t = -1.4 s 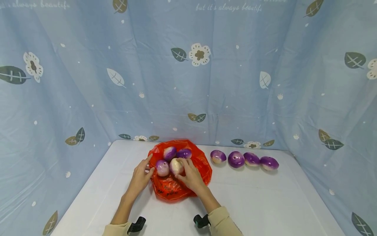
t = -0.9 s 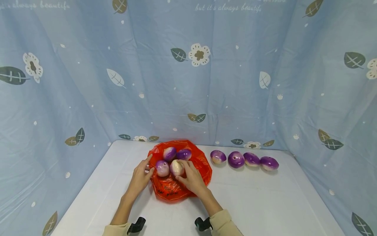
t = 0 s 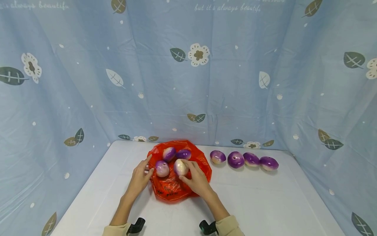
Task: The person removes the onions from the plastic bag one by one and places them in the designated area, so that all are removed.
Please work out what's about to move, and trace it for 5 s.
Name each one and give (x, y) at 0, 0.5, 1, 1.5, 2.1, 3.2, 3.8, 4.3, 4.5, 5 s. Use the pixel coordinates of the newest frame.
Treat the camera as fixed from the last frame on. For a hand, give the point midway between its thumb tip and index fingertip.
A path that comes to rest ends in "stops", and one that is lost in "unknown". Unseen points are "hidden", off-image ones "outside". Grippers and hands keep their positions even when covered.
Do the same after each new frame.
purple and white onion: (181, 167) (186, 165) (194, 165) (200, 165) (206, 165) (216, 167) (219, 170) (221, 171) stops
right hand: (179, 170) (184, 168) (192, 169) (199, 168) (206, 169) (215, 171) (219, 174) (221, 175) stops

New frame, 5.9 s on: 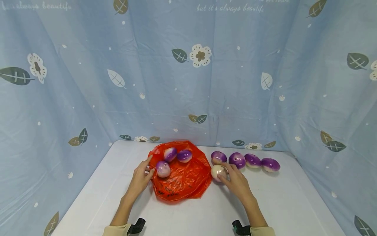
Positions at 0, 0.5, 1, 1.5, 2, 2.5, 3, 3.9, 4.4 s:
right hand: (219, 172) (220, 170) (215, 166) (206, 166) (196, 167) (187, 172) (180, 173) (169, 174) (164, 171)

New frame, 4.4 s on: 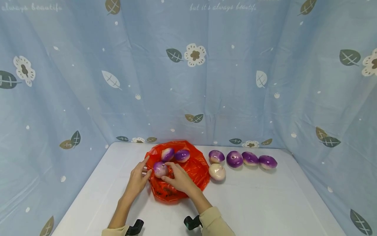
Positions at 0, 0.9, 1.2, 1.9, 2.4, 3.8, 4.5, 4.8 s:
purple and white onion: (161, 170) (161, 169) (161, 169) (161, 170) (161, 170) (166, 174) (172, 174) (176, 174)
right hand: (162, 172) (158, 170) (156, 169) (157, 170) (157, 171) (164, 174) (170, 175) (174, 177)

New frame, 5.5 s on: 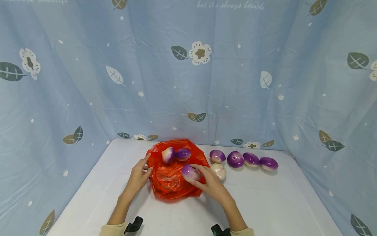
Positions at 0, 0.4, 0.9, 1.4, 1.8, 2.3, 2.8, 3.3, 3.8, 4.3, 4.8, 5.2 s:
purple and white onion: (190, 173) (199, 171) (212, 166) (221, 165) (227, 166) (232, 167) (237, 169) (237, 171) (237, 173) stops
right hand: (189, 175) (198, 174) (212, 169) (222, 169) (228, 170) (234, 169) (240, 171) (239, 174) stops

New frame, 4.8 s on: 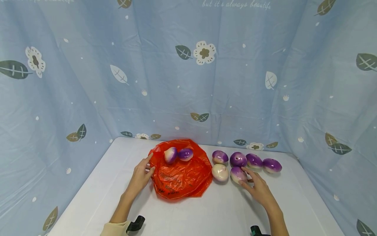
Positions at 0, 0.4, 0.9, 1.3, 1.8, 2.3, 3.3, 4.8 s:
right hand: (241, 176) (243, 176) (244, 175) (243, 173) (237, 172) (223, 168) (197, 171) (187, 156)

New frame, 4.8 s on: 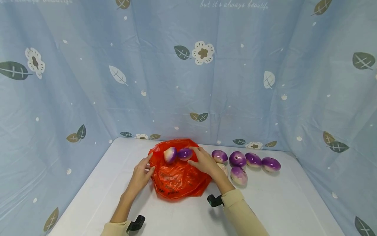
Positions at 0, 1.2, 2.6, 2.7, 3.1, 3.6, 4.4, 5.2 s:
purple and white onion: (185, 154) (184, 154) (186, 154) (186, 153) (187, 153) (189, 153) (191, 153) (197, 159)
right hand: (187, 156) (182, 155) (184, 154) (185, 154) (185, 153) (187, 153) (190, 154) (196, 161)

